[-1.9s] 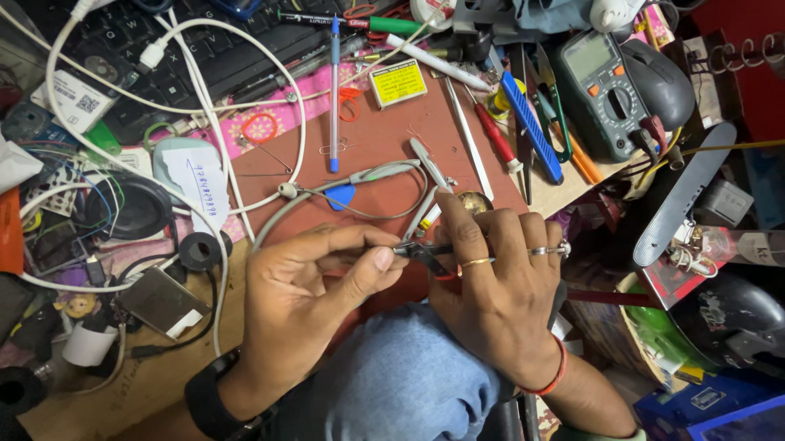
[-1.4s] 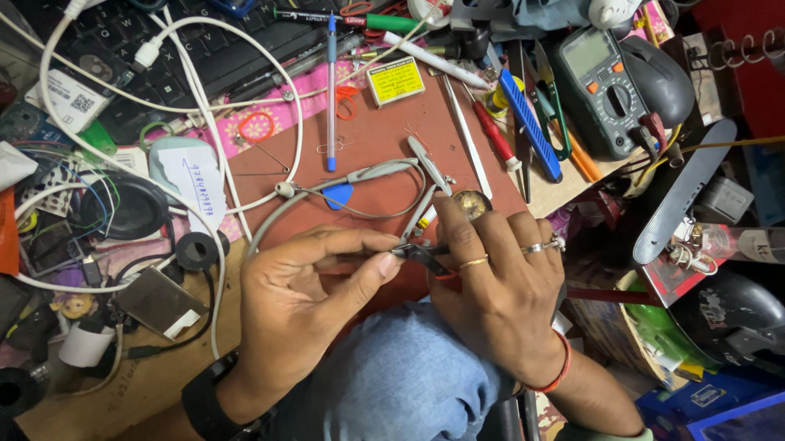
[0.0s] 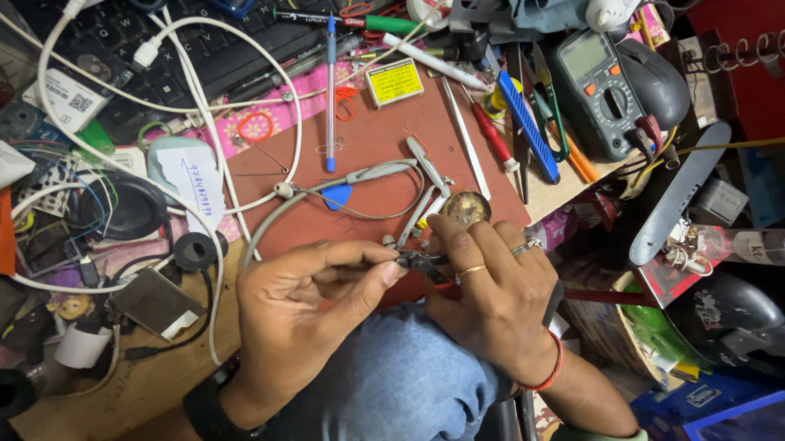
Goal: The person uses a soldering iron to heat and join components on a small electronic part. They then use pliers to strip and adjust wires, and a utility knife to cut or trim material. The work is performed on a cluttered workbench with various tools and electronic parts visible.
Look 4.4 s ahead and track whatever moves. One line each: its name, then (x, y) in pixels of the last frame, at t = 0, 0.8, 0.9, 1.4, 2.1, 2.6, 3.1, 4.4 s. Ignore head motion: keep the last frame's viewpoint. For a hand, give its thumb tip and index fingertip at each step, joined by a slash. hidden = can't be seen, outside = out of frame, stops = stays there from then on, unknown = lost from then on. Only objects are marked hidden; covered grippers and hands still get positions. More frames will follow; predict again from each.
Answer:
red-handled cutting pliers: (424, 262) (425, 267) (425, 267) (429, 270) (428, 266) (433, 275) stops
left hand: (383, 276)/(384, 250) (387, 276)/(387, 247) (387, 277)/(389, 250) (386, 284)/(389, 257) (387, 283)/(390, 257) (392, 286)/(394, 257) (396, 292)/(396, 269) (397, 292)/(394, 266)
right hand: (441, 270)/(437, 214) (438, 296)/(422, 225) (440, 291)/(422, 227) (439, 260)/(434, 221) (424, 236)/(436, 224) (437, 275)/(426, 228) (434, 260)/(424, 224) (433, 262)/(429, 224)

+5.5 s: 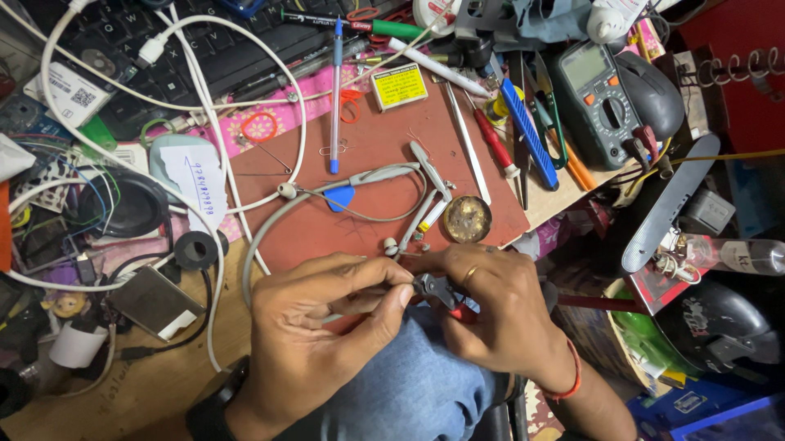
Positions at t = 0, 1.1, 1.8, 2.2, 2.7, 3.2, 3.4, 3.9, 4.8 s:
red-handled cutting pliers: (439, 290) (436, 263) (428, 253) (424, 264) (422, 265) (460, 263) (449, 266) (453, 264) (471, 256)
left hand: (401, 295)/(403, 276) (403, 304)/(401, 262) (388, 284)/(388, 250) (383, 281)/(383, 253) (371, 250)/(376, 235) (386, 259)/(389, 241) (384, 260)/(390, 238) (390, 262)/(393, 239) (403, 262)/(405, 243)
right hand: (448, 310)/(421, 262) (423, 264)/(451, 233) (439, 248)/(444, 224) (438, 259)/(441, 227) (443, 287)/(419, 245) (426, 251)/(431, 243) (412, 256)/(417, 247) (411, 251)/(423, 244) (420, 257)/(427, 247)

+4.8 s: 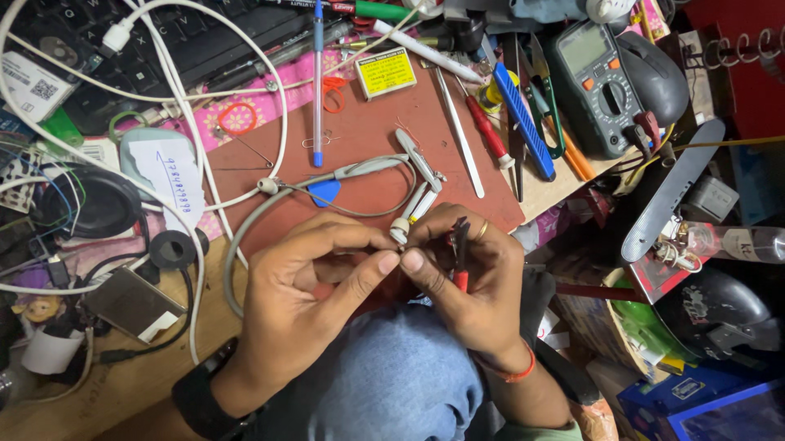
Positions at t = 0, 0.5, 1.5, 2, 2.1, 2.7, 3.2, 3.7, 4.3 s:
red-handled cutting pliers: (460, 254) (537, 237) (558, 265) (532, 290) (526, 295) (496, 323) (477, 305) (472, 303) (466, 289)
grey neckband earphones: (267, 203) (270, 206) (284, 202) (287, 208) (288, 210) (292, 219) (262, 209) (262, 204) (264, 201)
left hand: (386, 262)/(389, 241) (389, 247)/(389, 235) (371, 276)/(371, 253) unknown
right hand: (406, 255)/(414, 245) (464, 232)/(470, 216) (500, 238)/(530, 180) (446, 254)/(432, 234) (449, 252)/(433, 219) (439, 302)/(438, 281) (409, 280)/(424, 261) (416, 288)/(418, 270) (406, 281)/(420, 264)

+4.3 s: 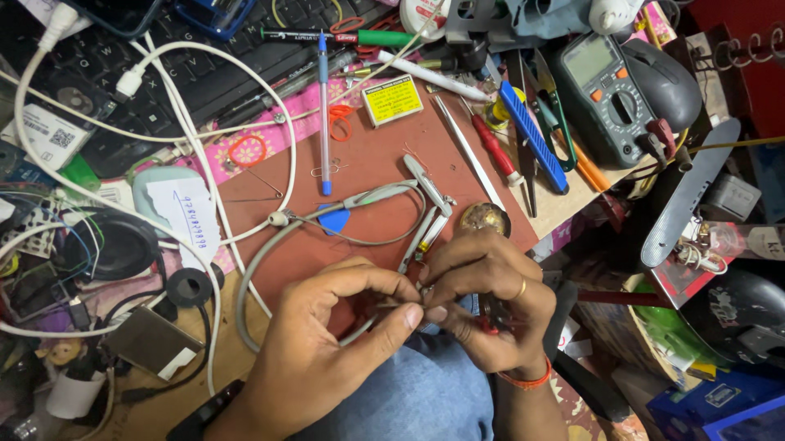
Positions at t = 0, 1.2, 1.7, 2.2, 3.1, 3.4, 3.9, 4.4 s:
red-handled cutting pliers: (486, 317) (478, 314) (581, 267) (455, 260) (448, 284) stops
right hand: (424, 311)/(437, 293) (432, 310)/(434, 289) (497, 263)/(524, 234) (479, 258)/(454, 205) (472, 279)/(442, 228) (465, 285)/(442, 226) (476, 279)/(445, 225) (478, 287)/(446, 226)

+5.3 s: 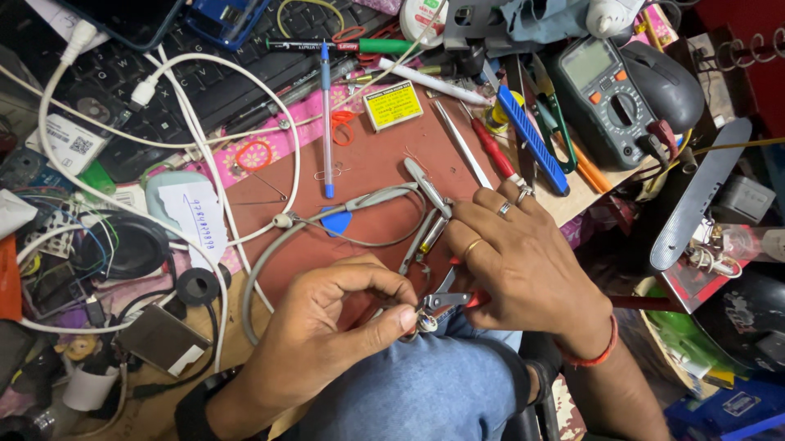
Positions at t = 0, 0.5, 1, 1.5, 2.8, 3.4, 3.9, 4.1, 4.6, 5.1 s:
left hand: (407, 319)/(416, 309) (408, 316)/(416, 305) (409, 313)/(414, 296) (413, 313)/(415, 301) (406, 307)/(413, 300) (407, 306)/(413, 292) stops
right hand: (474, 308)/(453, 234) (473, 300)/(458, 242) (475, 301)/(456, 239) (475, 302)/(460, 244) (465, 294)/(461, 238) (465, 293)/(458, 229) (465, 301)/(455, 244) (465, 301)/(455, 246) (468, 300)/(455, 242) (463, 293)/(454, 236)

